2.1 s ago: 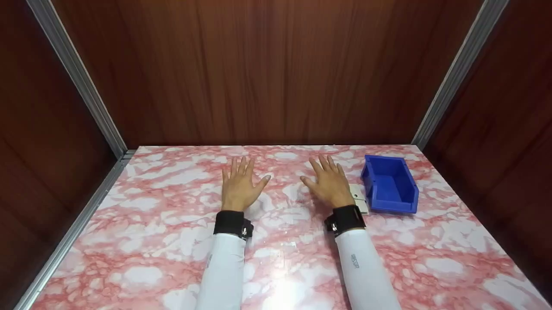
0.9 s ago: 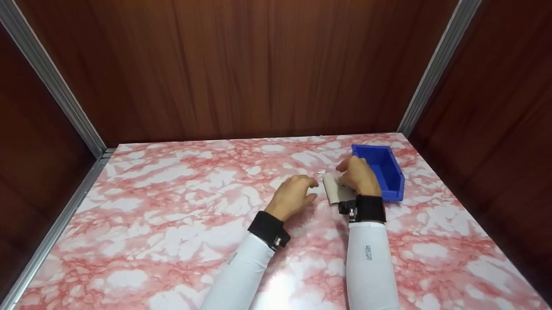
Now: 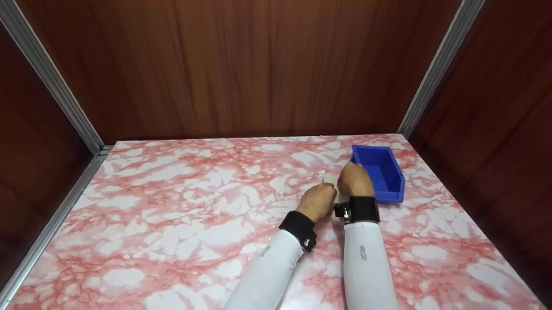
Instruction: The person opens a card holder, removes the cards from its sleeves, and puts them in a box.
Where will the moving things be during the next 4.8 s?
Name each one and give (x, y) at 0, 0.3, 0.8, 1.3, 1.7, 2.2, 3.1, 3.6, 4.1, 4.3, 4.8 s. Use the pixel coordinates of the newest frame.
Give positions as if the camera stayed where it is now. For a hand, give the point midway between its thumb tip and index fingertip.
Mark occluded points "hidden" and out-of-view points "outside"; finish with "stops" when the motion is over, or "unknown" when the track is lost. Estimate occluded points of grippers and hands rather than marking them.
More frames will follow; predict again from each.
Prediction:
beige card holder: (338, 189) (338, 191) (326, 192) (310, 196) (289, 203) (269, 211) stops
left hand: (334, 197) (332, 193) (321, 197) (302, 196) (282, 197) (262, 210) (263, 203) stops
right hand: (345, 181) (345, 181) (334, 179) (316, 186) (292, 186) (281, 197) (278, 200) (275, 201) (277, 206) stops

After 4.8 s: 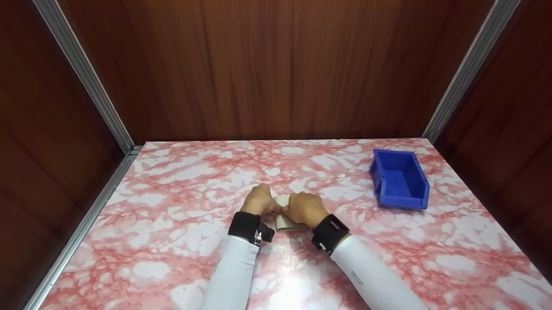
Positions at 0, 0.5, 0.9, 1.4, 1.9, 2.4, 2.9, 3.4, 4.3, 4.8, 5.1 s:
beige card holder: (288, 214) (290, 213) (290, 213) (292, 213) (294, 215) (301, 221) (293, 215) (286, 215) stops
left hand: (280, 205) (281, 203) (281, 204) (284, 205) (298, 200) (304, 203) (295, 197) (258, 198) (254, 207) (273, 204) (272, 207)
right hand: (295, 209) (308, 201) (318, 209) (326, 212) stops

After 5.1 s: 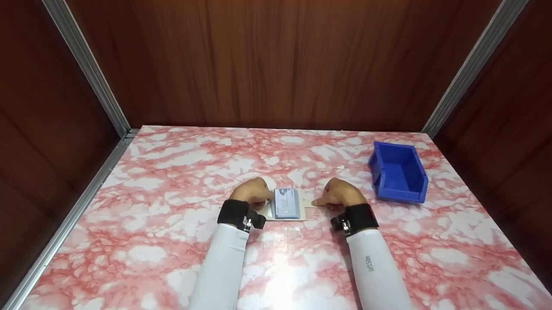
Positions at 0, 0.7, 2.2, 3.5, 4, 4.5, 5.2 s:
white printed card: (286, 202) (286, 202) (283, 202) (281, 202) (276, 201) stops
right hand: (325, 202) (295, 202) (293, 203) stops

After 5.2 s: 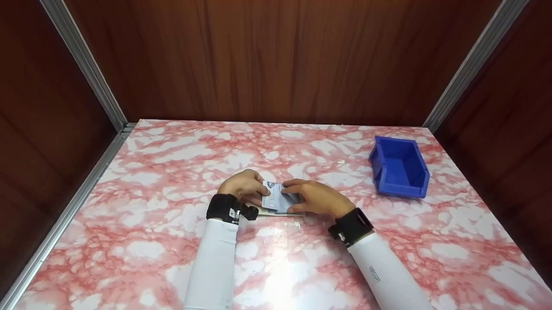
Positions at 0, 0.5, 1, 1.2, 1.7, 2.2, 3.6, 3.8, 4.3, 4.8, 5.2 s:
white printed card: (273, 196) (270, 195) (265, 188) (265, 183) (276, 168) (287, 171) (399, 142) (398, 148) (394, 167) stops
left hand: (271, 188) (268, 186) (263, 180) (264, 175) (276, 163) (286, 166) (276, 188) stops
right hand: (289, 199) (290, 199) (290, 199) (290, 199) (294, 187) (297, 167) (410, 133) (407, 141) (398, 157) (395, 159) (398, 156)

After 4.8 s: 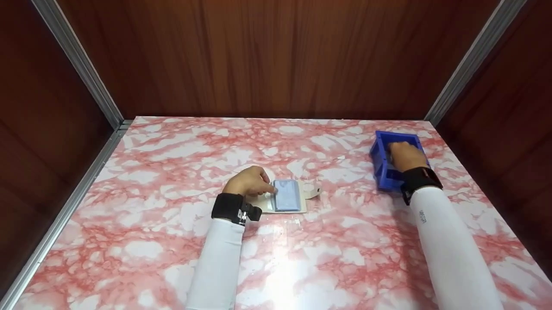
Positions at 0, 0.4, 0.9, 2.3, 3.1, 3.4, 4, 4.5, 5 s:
beige card holder: (285, 197) (285, 197) (284, 197) (283, 198) (281, 197) (277, 200) (272, 201) (278, 197) (282, 197)
left hand: (276, 185) (276, 183) (274, 182) (275, 185) (266, 176) (258, 174) (254, 175) (264, 169) (278, 182)
right hand: (396, 154) (400, 151) (379, 118) (290, 192) (290, 177) (272, 184) (263, 198) (278, 188) (294, 193)

